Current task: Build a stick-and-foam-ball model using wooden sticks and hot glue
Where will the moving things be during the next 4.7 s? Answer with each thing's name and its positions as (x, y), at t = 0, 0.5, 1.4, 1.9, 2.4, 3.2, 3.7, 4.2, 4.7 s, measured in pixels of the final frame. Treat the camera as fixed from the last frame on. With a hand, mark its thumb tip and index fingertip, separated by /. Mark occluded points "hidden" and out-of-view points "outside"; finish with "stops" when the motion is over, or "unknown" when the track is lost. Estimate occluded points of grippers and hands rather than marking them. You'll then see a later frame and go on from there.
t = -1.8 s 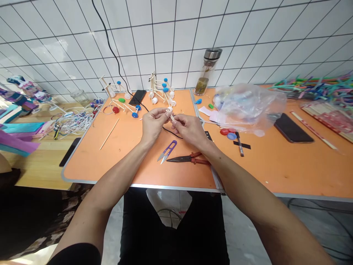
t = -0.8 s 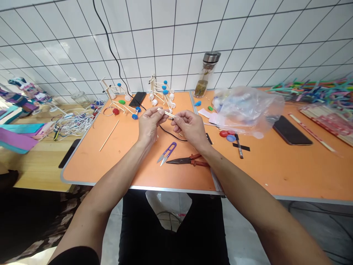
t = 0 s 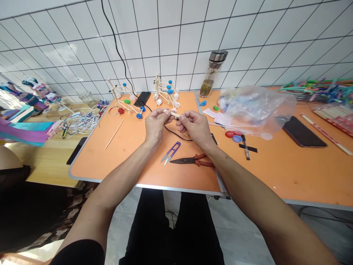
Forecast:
short wooden stick pieces: (174, 114) (174, 113) (172, 119) (174, 117) (186, 110) (179, 115) (172, 121) (175, 122) (175, 124)
left hand: (173, 108)/(167, 110) (170, 105)/(169, 110) (170, 115)/(165, 112) (159, 106)/(156, 111) (154, 120)/(148, 125) (171, 118)/(169, 116) (177, 119)/(173, 119) (173, 119)/(170, 122) (172, 124)/(171, 125)
right hand: (176, 114)/(180, 120) (178, 113)/(183, 119) (176, 121)/(175, 124) (179, 122)/(179, 125) (191, 115)/(188, 116) (180, 120)/(180, 123) (172, 126)/(176, 129) (177, 124)/(179, 126) (177, 126)/(177, 129)

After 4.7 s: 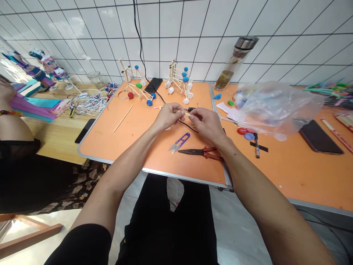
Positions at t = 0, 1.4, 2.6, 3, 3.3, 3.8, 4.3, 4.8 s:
short wooden stick pieces: (187, 113) (181, 102) (177, 105) stops
left hand: (184, 113)/(183, 114) (187, 95)/(178, 101) (184, 100)/(177, 104) stops
right hand: (190, 116)/(188, 118) (193, 103)/(193, 113) (233, 114)/(225, 114) (244, 126)/(238, 125) (252, 126)/(248, 124) (249, 127)/(244, 124) (235, 112)/(227, 114) (196, 121)/(195, 122)

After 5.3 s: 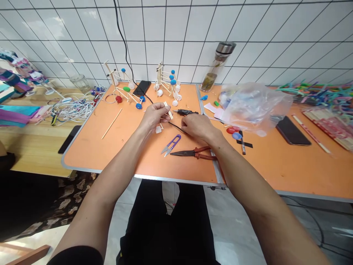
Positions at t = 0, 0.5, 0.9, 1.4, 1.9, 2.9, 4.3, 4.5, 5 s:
short wooden stick pieces: (168, 110) (169, 111) (166, 110) (167, 110) (167, 110) (167, 109) (178, 117) (178, 116) (175, 114)
left hand: (176, 104)/(168, 111) (171, 107)/(169, 110) (168, 105)/(166, 109) (170, 104)/(166, 109) (171, 103)/(166, 109) (171, 102)/(166, 108) (186, 113)/(180, 117) (186, 112)/(181, 118) (181, 110)/(175, 113)
right hand: (182, 127)/(184, 129) (183, 122)/(182, 125) (188, 113)/(182, 110) (185, 119)/(183, 121) (184, 120)/(182, 121) (184, 120)/(183, 123) (179, 103)/(180, 103) (184, 100)/(181, 101) (184, 107)/(183, 106)

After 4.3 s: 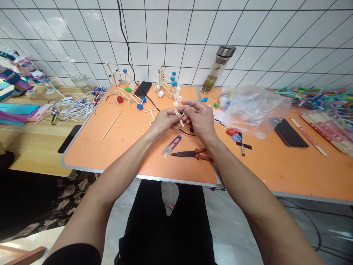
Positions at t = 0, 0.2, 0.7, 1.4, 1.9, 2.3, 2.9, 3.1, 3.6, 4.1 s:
short wooden stick pieces: (179, 118) (179, 117) (176, 115) (168, 109) (174, 110) (176, 109) (177, 109) (179, 111) (179, 107) (180, 108)
short wooden stick: (183, 113) (184, 112) (187, 113) (180, 113) (179, 113) (177, 107) (178, 108) (180, 110) (181, 105) (181, 107)
left hand: (188, 115)/(181, 118) (188, 113)/(182, 119) (182, 111)/(176, 114) (166, 102)/(164, 102) (174, 103)/(170, 104) (170, 97)/(170, 105) (172, 101)/(170, 107) (176, 105)/(170, 108) (172, 102)/(167, 105) (175, 97)/(171, 108)
right hand: (181, 105)/(182, 104) (186, 101)/(183, 102) (186, 108)/(185, 108) (181, 117)/(178, 115) (172, 114)/(177, 114) (179, 113)/(183, 112) (181, 113)/(184, 113) (179, 113)/(183, 112) (181, 106)/(185, 109) (183, 105)/(187, 110)

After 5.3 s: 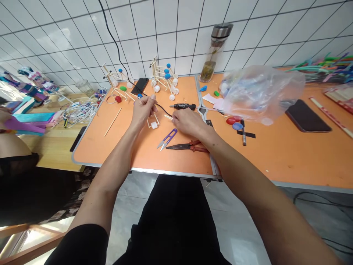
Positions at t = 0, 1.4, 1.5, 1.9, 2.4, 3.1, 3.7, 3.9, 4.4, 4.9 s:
long wooden skewer: (113, 122) (127, 104) (129, 102) (163, 100) (158, 109) (153, 99) (166, 105) (180, 91) (177, 73) (168, 67)
short wooden stick pieces: (169, 118) (169, 129) stops
short wooden stick: (170, 117) (169, 127) stops
right hand: (175, 119)/(175, 123) (173, 125)/(174, 127) (173, 123)/(175, 127) (177, 100)/(175, 94) (176, 105)/(173, 107) (172, 105)/(172, 109) (169, 105)/(170, 104) (169, 96)/(176, 102) (177, 72)/(184, 79) unknown

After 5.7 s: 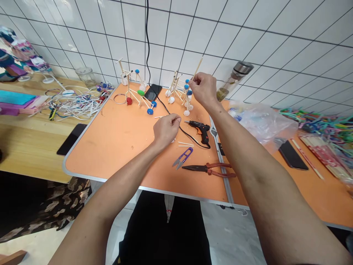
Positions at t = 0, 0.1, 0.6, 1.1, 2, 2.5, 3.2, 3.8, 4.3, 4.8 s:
left hand: (178, 119)/(180, 123) (178, 120)/(180, 123) (178, 120)/(180, 124) (178, 120)/(180, 124) (177, 120)/(180, 123) (173, 94)/(175, 95) (180, 97)/(182, 97) (178, 97)/(180, 98) (179, 97)/(181, 98) (183, 97)/(185, 98)

